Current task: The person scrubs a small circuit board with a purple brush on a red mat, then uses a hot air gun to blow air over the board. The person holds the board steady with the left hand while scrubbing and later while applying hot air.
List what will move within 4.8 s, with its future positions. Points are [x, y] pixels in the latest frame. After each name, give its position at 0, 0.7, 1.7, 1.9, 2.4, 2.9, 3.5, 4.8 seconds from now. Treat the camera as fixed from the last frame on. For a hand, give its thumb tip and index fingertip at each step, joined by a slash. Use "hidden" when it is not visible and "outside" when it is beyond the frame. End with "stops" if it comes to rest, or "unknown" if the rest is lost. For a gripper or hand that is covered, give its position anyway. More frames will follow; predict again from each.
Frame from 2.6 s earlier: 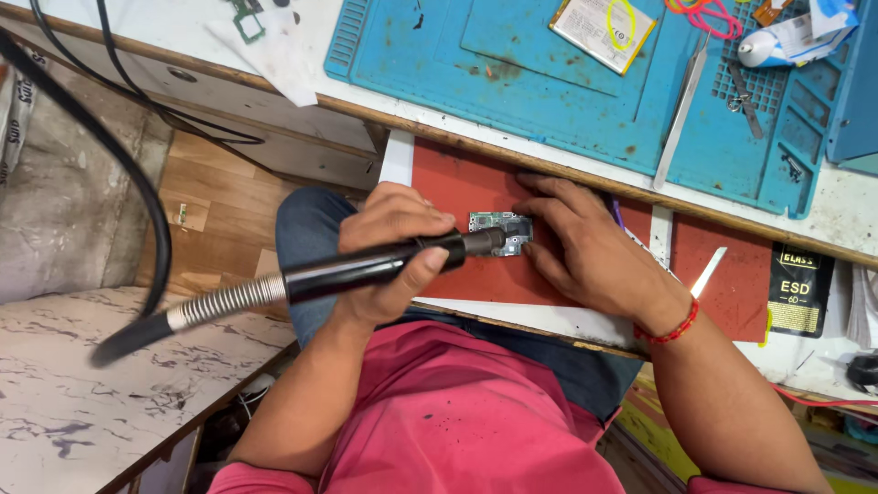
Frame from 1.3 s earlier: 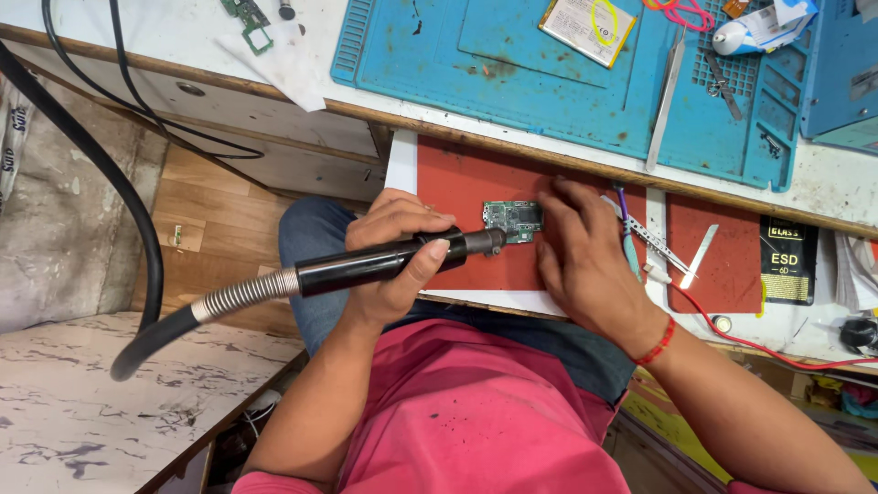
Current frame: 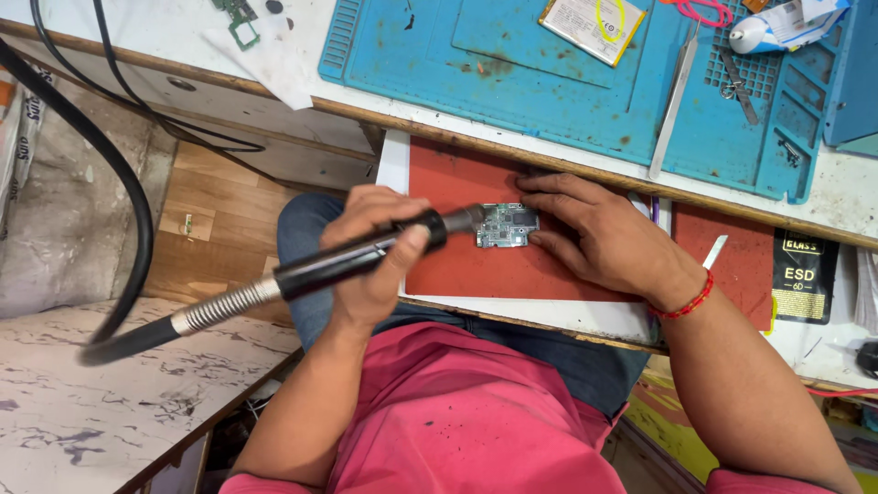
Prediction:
black hot air gun: [354, 259] [364, 263] [383, 287] [388, 290] [384, 288] [363, 297] [374, 297] [358, 281]
left hand: [431, 243]/[427, 217] [448, 258]/[440, 224] [465, 285]/[457, 251] [469, 287]/[461, 251] [465, 282]/[455, 242] [439, 269]/[432, 240] stops
right hand: [536, 241]/[522, 199] [537, 242]/[524, 201] [538, 241]/[521, 202] [537, 241]/[523, 201] [538, 242]/[520, 202] [541, 240]/[524, 204] [526, 260]/[513, 194] [534, 255]/[506, 203]

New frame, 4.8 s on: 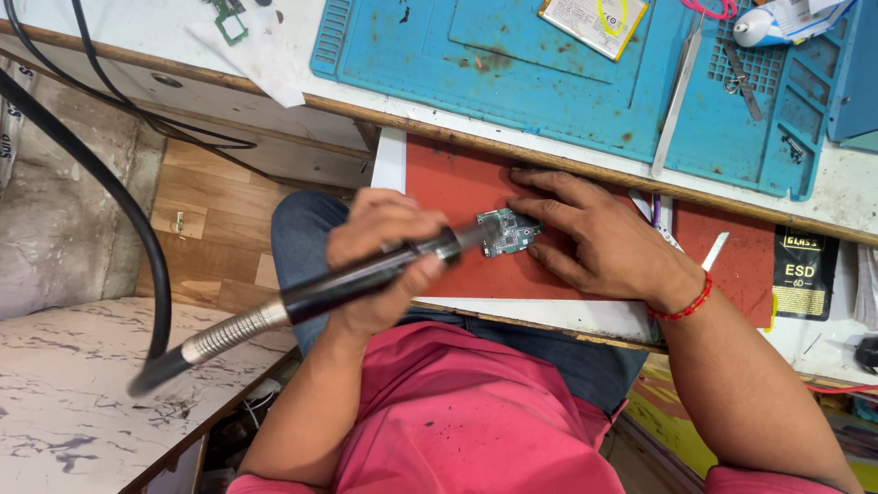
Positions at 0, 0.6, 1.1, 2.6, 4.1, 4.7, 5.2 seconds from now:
black hot air gun: [359, 280] [377, 291] [373, 275] [368, 288] [371, 289] [350, 281] [366, 296]
right hand: [538, 252]/[509, 199] [541, 244]/[527, 197] [541, 242]/[528, 200] [540, 240]/[526, 202] [530, 260]/[515, 204] [537, 257]/[528, 205] [541, 259]/[526, 205]

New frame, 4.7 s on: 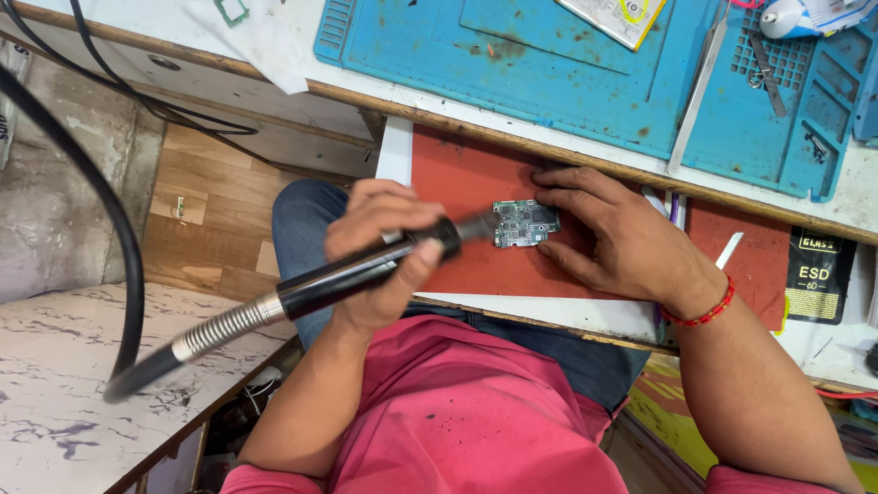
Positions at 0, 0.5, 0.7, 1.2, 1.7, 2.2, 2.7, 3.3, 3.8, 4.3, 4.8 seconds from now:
black hot air gun: [357, 272] [373, 288] [371, 283] [386, 288] [376, 271] [379, 277] [382, 286] [370, 290] [357, 272] [360, 280] [365, 277]
left hand: [449, 261]/[442, 232] [455, 272]/[447, 245] [457, 268]/[447, 240] [466, 268]/[457, 233] [464, 260]/[451, 225] [468, 269]/[457, 235] [460, 262]/[449, 233] [443, 252]/[435, 227] [432, 236]/[422, 210] [432, 243]/[424, 219] [445, 250]/[435, 226]

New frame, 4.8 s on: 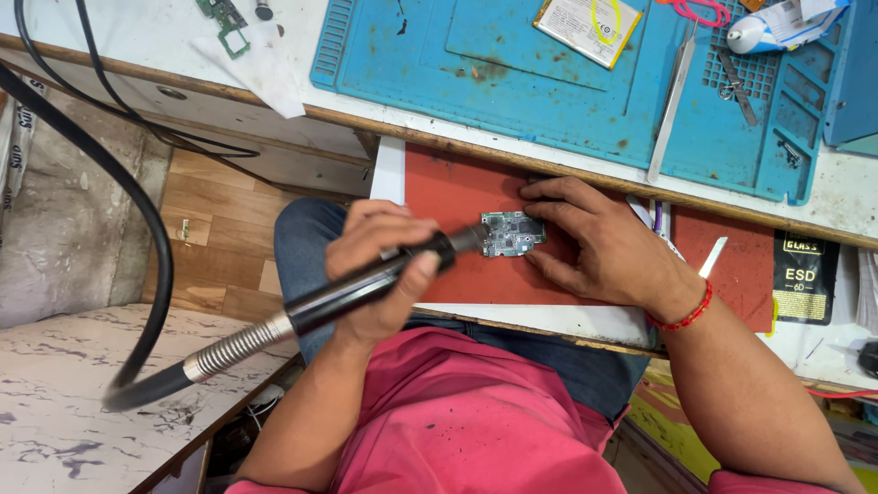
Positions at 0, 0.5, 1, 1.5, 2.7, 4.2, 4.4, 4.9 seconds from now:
black hot air gun: [359, 287] [362, 287] [358, 286] [377, 313] [384, 288] [390, 296] [393, 300] [381, 281]
left hand: [436, 259]/[427, 236] [439, 265]/[431, 242] [441, 270]/[434, 243] [456, 300]/[448, 273] [466, 284]/[453, 243] [468, 290]/[458, 254] [472, 298]/[461, 261] [462, 270]/[445, 233]
right hand: [535, 260]/[524, 211] [536, 261]/[525, 211] [537, 261]/[526, 210] [536, 261]/[525, 211] [545, 256]/[545, 216] stops

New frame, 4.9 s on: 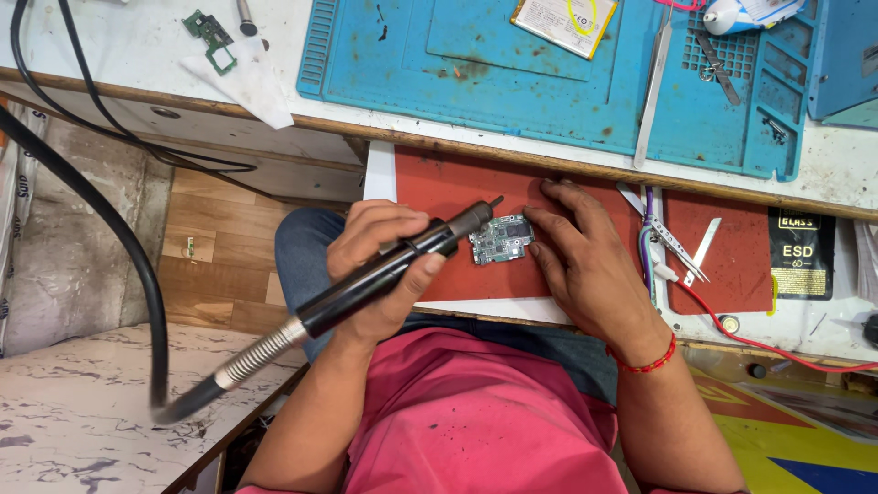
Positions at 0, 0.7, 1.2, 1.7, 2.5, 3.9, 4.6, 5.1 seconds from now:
black hot air gun: [370, 281] [359, 278] [364, 276] [361, 280] [380, 292] [351, 295] [366, 292] [356, 283]
left hand: [449, 266]/[432, 231] [434, 257]/[420, 229] [445, 268]/[429, 236] [444, 272]/[425, 236] [450, 273]/[432, 237] [427, 283]/[415, 252] [434, 273]/[422, 240] [436, 269]/[423, 239]

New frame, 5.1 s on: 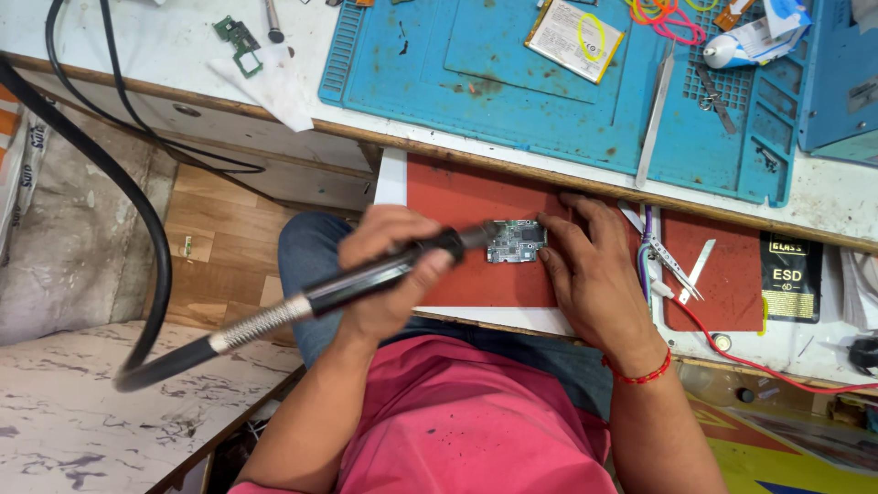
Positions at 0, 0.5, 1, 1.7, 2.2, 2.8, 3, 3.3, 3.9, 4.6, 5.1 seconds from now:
black hot air gun: [376, 277] [382, 283] [394, 291] [394, 289] [393, 295] [390, 294] [376, 279] [392, 297] [390, 289] [367, 300] [362, 286]
left hand: [453, 267]/[441, 239] [451, 275]/[442, 244] [462, 279]/[448, 245] [462, 277]/[447, 242] [464, 289]/[452, 254] [463, 288]/[450, 252] [460, 279]/[448, 248] [463, 288]/[451, 254] [461, 277]/[444, 240] [444, 285]/[429, 252] [437, 259]/[420, 232]
right hand: [543, 253]/[544, 216] [542, 254]/[542, 218] [539, 258]/[535, 219] [536, 259]/[533, 220] [537, 259]/[533, 218] [535, 258]/[532, 217] [535, 258]/[532, 217] [535, 258]/[533, 217] [536, 257]/[535, 218] [526, 271]/[510, 215] [527, 262]/[512, 209]

